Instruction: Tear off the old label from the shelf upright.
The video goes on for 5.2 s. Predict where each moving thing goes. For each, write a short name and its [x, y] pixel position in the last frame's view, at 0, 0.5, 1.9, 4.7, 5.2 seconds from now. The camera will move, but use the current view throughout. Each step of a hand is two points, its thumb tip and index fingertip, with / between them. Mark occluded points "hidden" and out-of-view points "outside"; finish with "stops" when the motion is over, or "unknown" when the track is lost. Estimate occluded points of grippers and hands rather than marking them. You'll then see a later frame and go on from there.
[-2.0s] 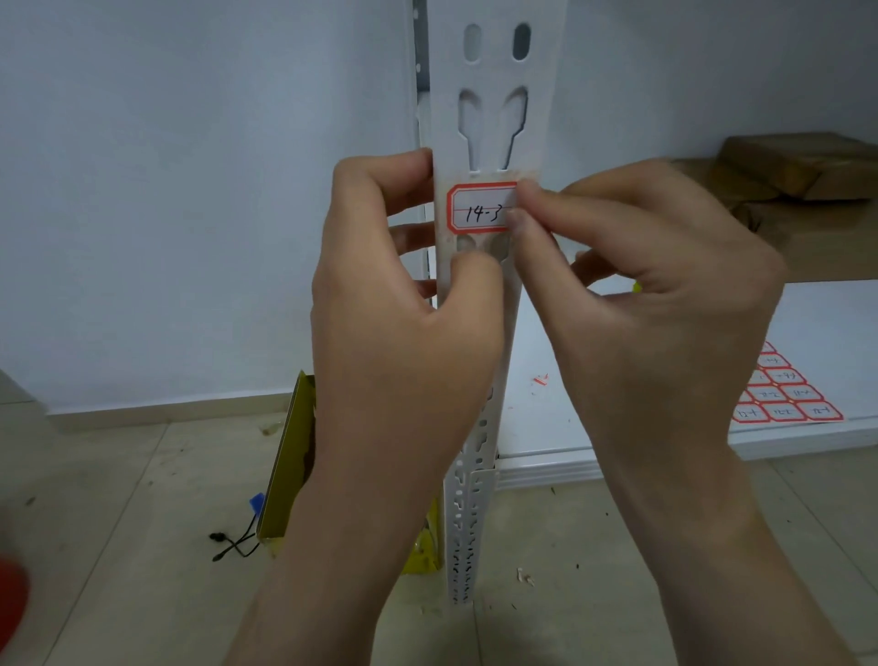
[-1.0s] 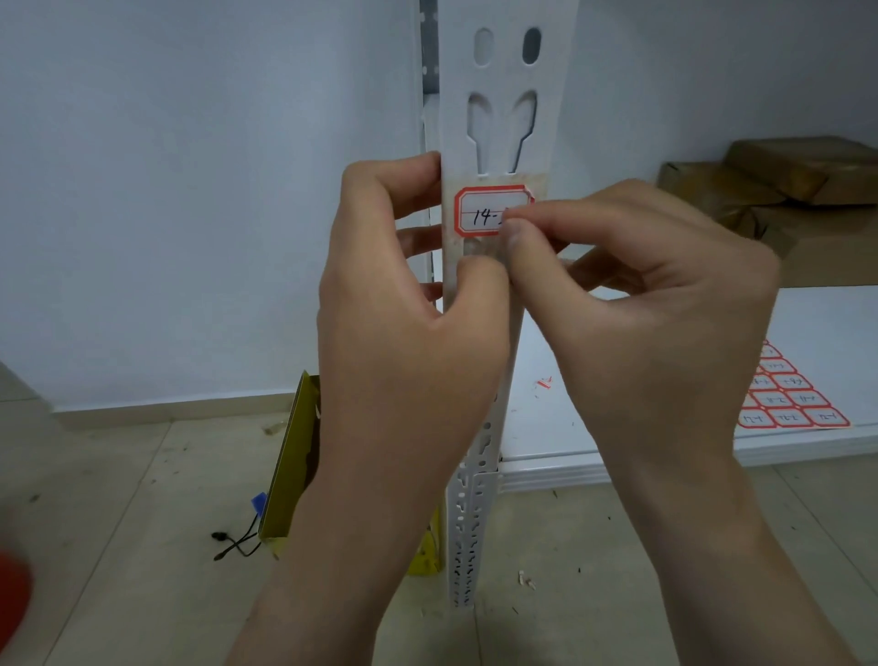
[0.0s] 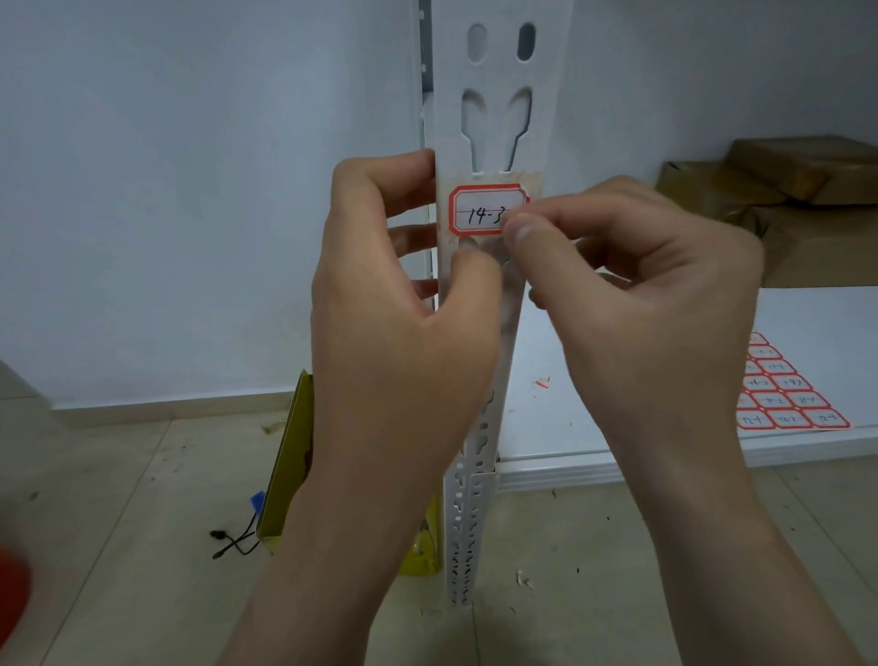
left hand: [487, 232]/[447, 163] [516, 183]/[434, 117] [521, 176]/[438, 101] [573, 149]/[472, 95] [542, 151]/[465, 100]
right hand: [533, 208]/[519, 217] [585, 187]/[534, 188] [610, 170]/[541, 197] [611, 173]/[543, 193] [612, 177]/[544, 198]

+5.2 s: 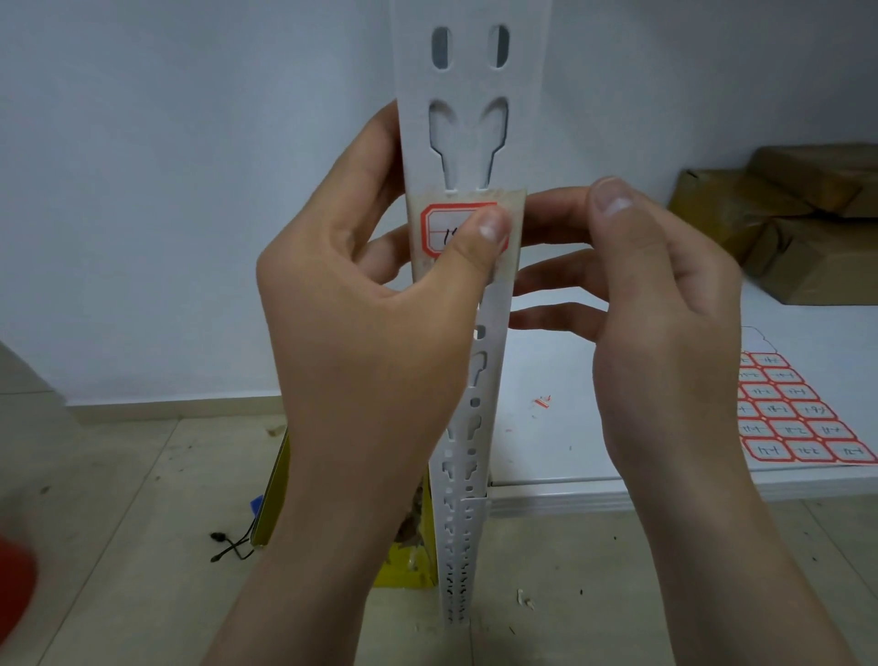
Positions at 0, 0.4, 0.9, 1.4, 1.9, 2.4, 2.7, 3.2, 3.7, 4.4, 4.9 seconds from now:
right hand: [604, 193]/[526, 216] [557, 207]/[525, 210] [533, 169]/[526, 185] [530, 174]/[529, 177] [543, 194]/[534, 181] [513, 245]/[512, 219] [519, 233]/[524, 199] [511, 196]/[528, 188] [489, 159]/[509, 184] [492, 176]/[506, 205] [501, 201]/[537, 174]

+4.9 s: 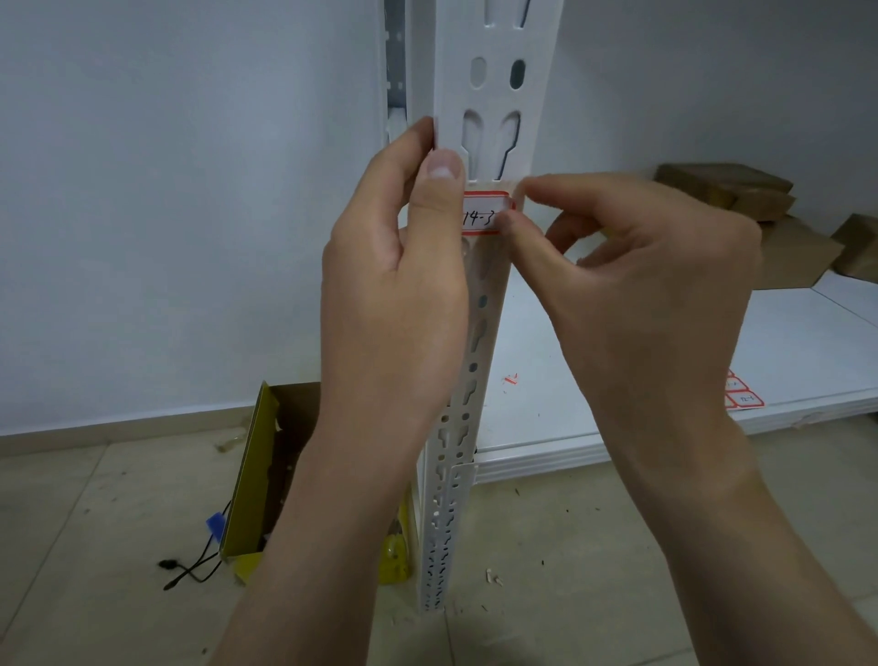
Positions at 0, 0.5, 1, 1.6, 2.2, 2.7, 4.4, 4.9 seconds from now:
red-bordered label marked 14-3: [484, 213] [480, 212] [474, 213] [472, 212] [472, 213] [473, 213] [581, 262] [599, 403]
left hand: [425, 153]/[435, 108] [420, 157]/[432, 107] [406, 153]/[433, 104] [394, 150]/[437, 106] [399, 147]/[439, 109] [411, 170]/[433, 113] [489, 229]/[403, 192] [586, 347]/[611, 275]
right hand: [516, 189]/[535, 170] [509, 180]/[515, 199] [506, 177]/[510, 194] [497, 188]/[502, 203] [501, 195]/[505, 212] [500, 203]/[508, 223] [608, 258]/[610, 267] [585, 396]/[606, 398]

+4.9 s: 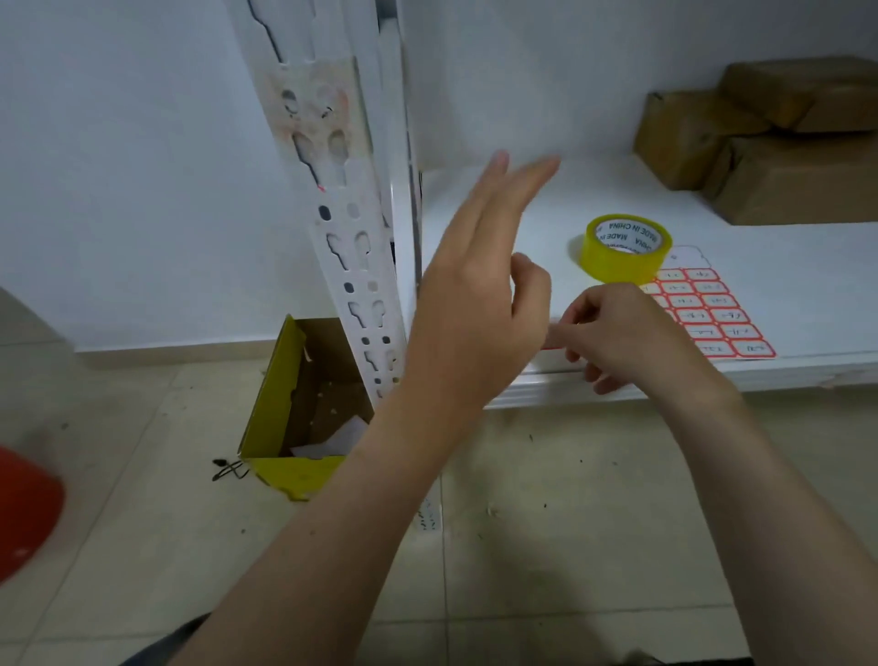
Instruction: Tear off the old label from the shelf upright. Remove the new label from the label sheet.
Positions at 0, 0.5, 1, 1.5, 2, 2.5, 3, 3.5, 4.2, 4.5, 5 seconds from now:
sheet of red-bordered labels: [697, 305] [697, 305] [697, 305] [697, 305] [697, 305] [697, 305] [697, 305] [732, 304] [722, 309] [716, 306] [706, 299]
yellow tape roll: [624, 249] [624, 249] [624, 249] [638, 249] [628, 243] [593, 231] stops
left hand: [498, 270]/[527, 186] [506, 301]/[530, 282] [544, 290]/[579, 273] [638, 261]/[640, 233] [643, 263]/[626, 240] [598, 252]/[592, 230] [639, 286]/[647, 302] [686, 359]/[687, 359] [677, 298]/[679, 286] [682, 306]/[695, 300] [753, 374]/[723, 321]
right hand: [534, 332]/[559, 335] [533, 351]/[558, 354] [551, 327]/[585, 315] [690, 275]/[672, 259] [662, 284]/[656, 278] [634, 286]/[628, 269] [657, 306]/[645, 287] [692, 337]/[664, 322] [763, 291]/[744, 294] [780, 318]/[776, 317] [793, 282]/[771, 268]

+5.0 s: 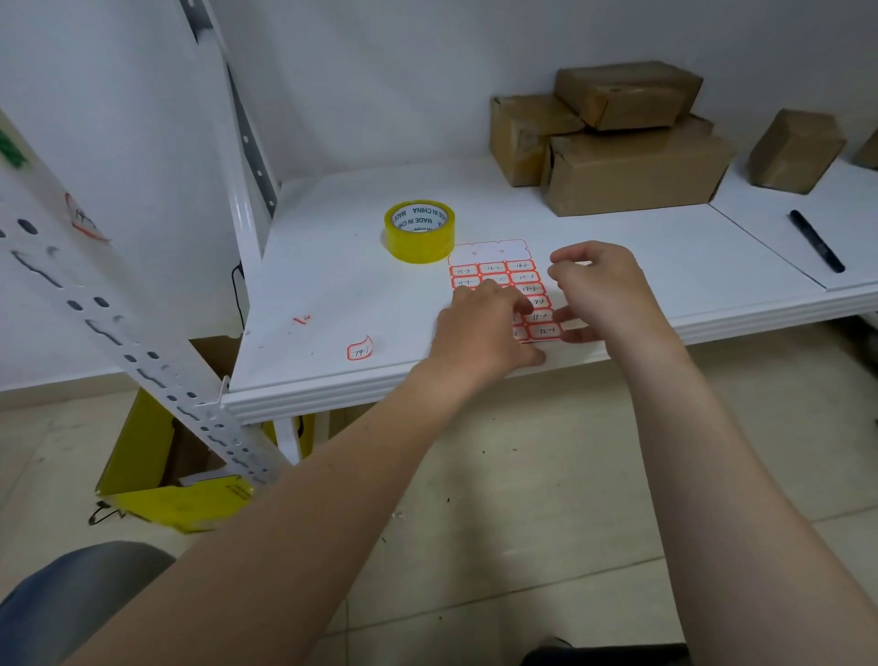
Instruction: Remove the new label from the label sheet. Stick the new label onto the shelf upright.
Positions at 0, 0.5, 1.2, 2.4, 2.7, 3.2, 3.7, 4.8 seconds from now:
red-bordered label marked 15-3: [465, 271] [465, 271] [465, 271] [546, 206] [572, 206] [624, 188] [542, 201] [81, 195]
sheet of red-bordered labels: [501, 288] [501, 288] [499, 290] [552, 279] [559, 275] [565, 249] [537, 278] [537, 278]
left hand: [546, 352]/[525, 306] [571, 353]/[539, 305] [535, 328]/[530, 327] [539, 234]/[537, 215] [552, 228]/[551, 219] [532, 227]/[532, 226] [514, 195]/[525, 215] [19, 201]/[41, 194]
right hand: [560, 265]/[548, 254] [586, 276]/[573, 279] [533, 309]/[548, 286] [557, 214]/[559, 204] [581, 197]/[576, 202] [629, 186]/[625, 193] [550, 210]/[547, 212] [91, 216]/[76, 205]

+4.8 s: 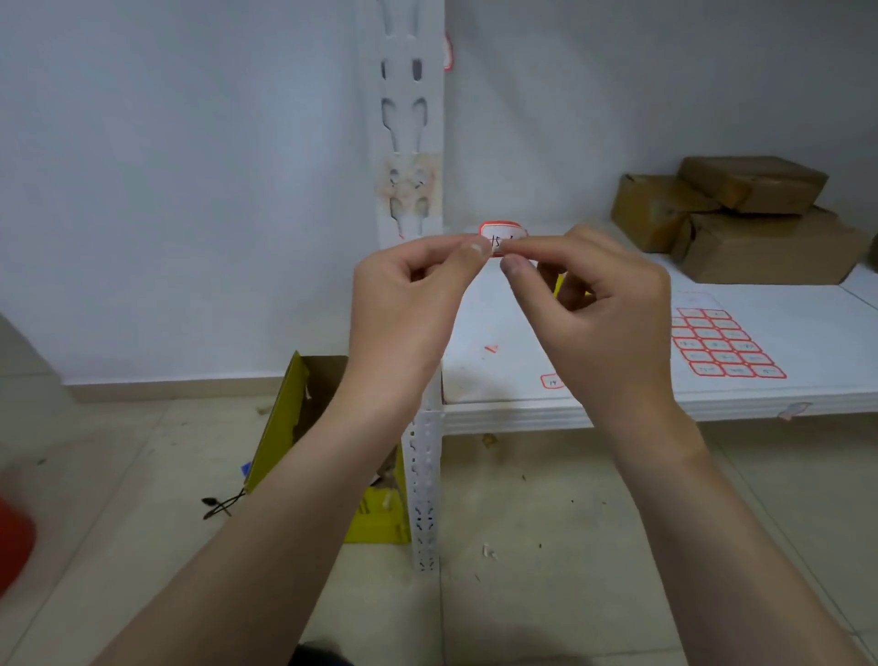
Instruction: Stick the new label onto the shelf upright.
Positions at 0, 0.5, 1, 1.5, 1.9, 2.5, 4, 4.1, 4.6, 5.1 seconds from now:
red-bordered label marked 15-3: [502, 238] [448, 217] [420, 201] [414, 193] stops
left hand: [476, 239]/[491, 235] [420, 207]/[432, 208] [389, 190]/[399, 185] [393, 183]/[396, 187] [401, 180]/[396, 185] [406, 178]/[402, 185] [400, 174]/[391, 193] [401, 173]/[391, 197] [393, 168]/[373, 158] [383, 160]/[380, 163]
right hand: [520, 254]/[509, 245] [468, 210]/[466, 213] [432, 193]/[434, 202] [419, 181]/[423, 190] [423, 183]/[427, 197] [420, 178]/[426, 198] [416, 172]/[424, 192] [417, 168]/[426, 189] [429, 165]/[459, 157] [434, 168]/[434, 169]

